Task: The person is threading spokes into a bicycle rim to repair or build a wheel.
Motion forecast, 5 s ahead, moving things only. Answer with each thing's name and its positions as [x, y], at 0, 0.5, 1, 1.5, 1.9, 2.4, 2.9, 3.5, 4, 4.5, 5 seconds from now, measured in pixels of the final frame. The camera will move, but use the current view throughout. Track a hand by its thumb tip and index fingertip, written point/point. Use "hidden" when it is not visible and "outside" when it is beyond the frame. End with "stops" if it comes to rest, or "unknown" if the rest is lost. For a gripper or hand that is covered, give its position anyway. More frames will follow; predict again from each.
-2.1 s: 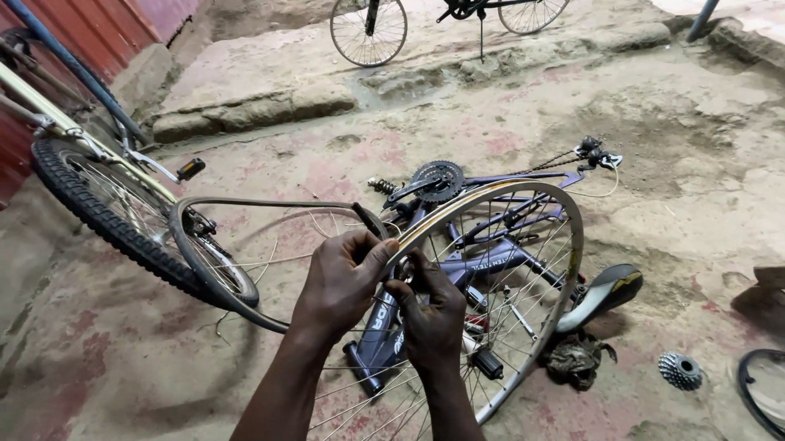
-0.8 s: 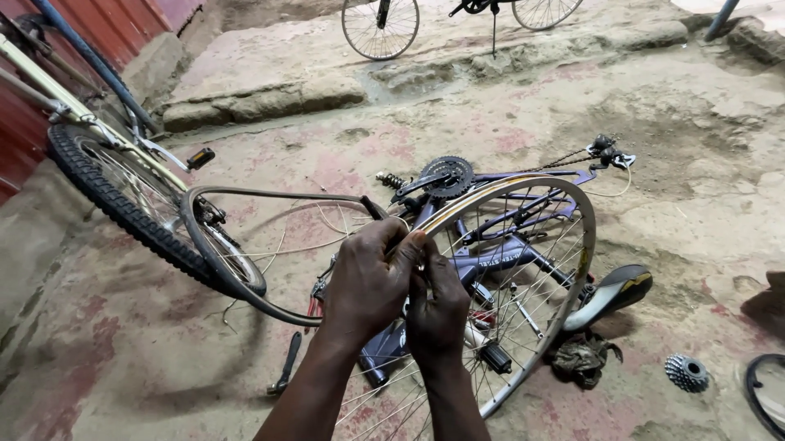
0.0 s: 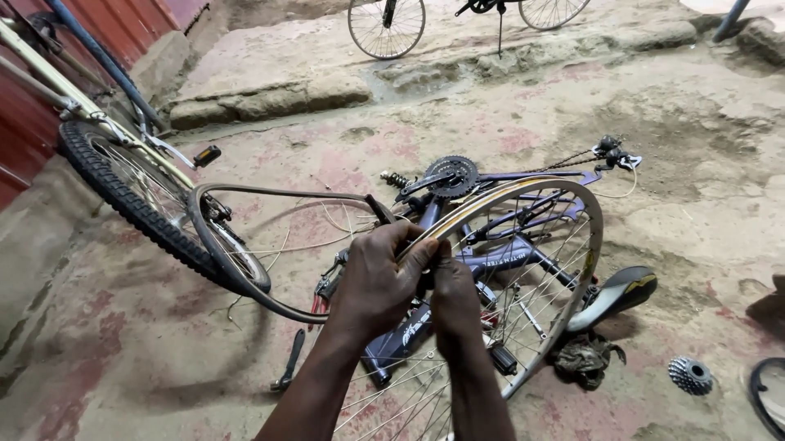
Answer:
left hand: [433, 243]/[434, 247] [434, 246]/[430, 253] [430, 244]/[420, 243] [428, 254]/[414, 255] [431, 252]/[412, 256] [431, 239]/[426, 227] [434, 244]/[428, 247] [430, 243]/[417, 255] [436, 243]/[430, 243] [440, 250]/[431, 242] [431, 251]/[425, 245]
right hand: [439, 240]/[404, 270] [431, 245]/[401, 281] [420, 261]/[421, 250] [443, 246]/[420, 284] [417, 270]/[432, 246] [425, 263]/[425, 261] [447, 244]/[415, 287] [417, 259]/[425, 247] [436, 262]/[414, 287] [448, 245]/[415, 284] [423, 266]/[426, 247]

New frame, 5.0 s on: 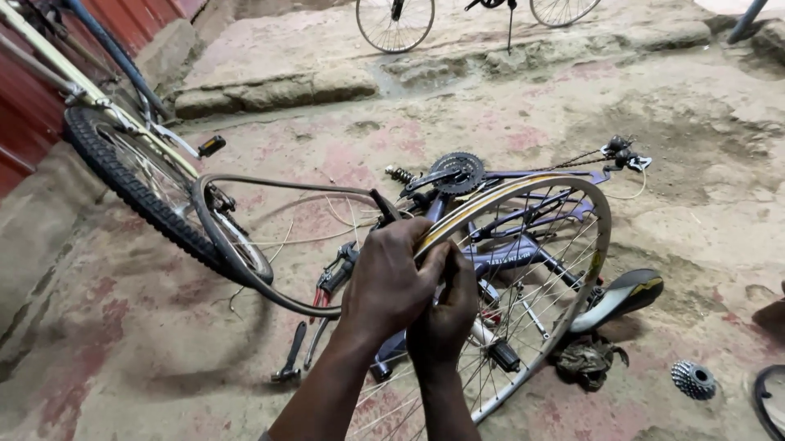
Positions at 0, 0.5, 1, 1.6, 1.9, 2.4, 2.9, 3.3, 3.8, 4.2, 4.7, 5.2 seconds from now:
small dark spoke wrench: hidden hidden hidden hidden hidden hidden hidden hidden hidden [439, 279] [440, 272] [464, 272]
left hand: [441, 248]/[435, 241] [446, 236]/[442, 236] [448, 236]/[439, 242] [444, 255]/[437, 238] [435, 251]/[432, 237] [446, 243]/[436, 238] [446, 239]/[429, 242] [441, 250]/[425, 244] [450, 249]/[431, 241] [449, 243]/[433, 253] [440, 230]/[438, 238] [446, 229]/[428, 254]
right hand: [432, 263]/[436, 243] [448, 246]/[415, 277] [429, 248]/[433, 245] [455, 245]/[436, 262] [423, 264]/[447, 237] [450, 247]/[420, 273] [438, 256]/[427, 260] [452, 251]/[438, 247] [452, 259]/[427, 261] [435, 263]/[433, 259] [456, 253]/[427, 272] [453, 250]/[456, 245]

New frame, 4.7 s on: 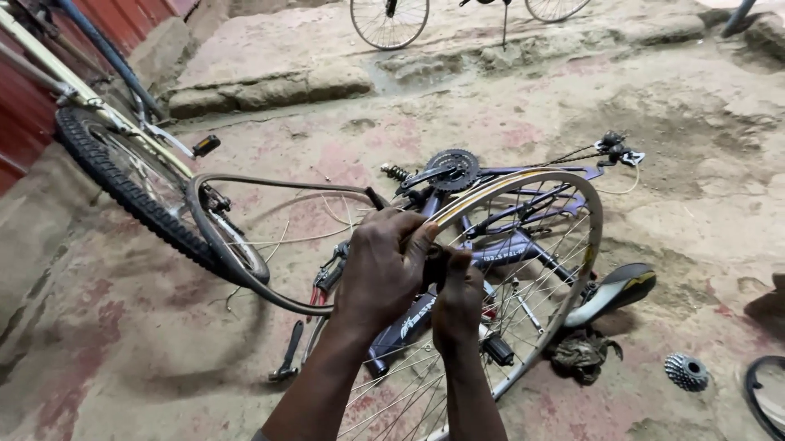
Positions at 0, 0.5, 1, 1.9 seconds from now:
small dark spoke wrench: [437, 265] [460, 265] [440, 270] hidden
left hand: [435, 223]/[434, 231] [441, 221]/[424, 247] [440, 225]/[426, 234] [433, 227]/[426, 229]
right hand: [452, 246]/[423, 265] [449, 243]/[452, 238] [430, 260]/[441, 242] [426, 257]/[431, 250]

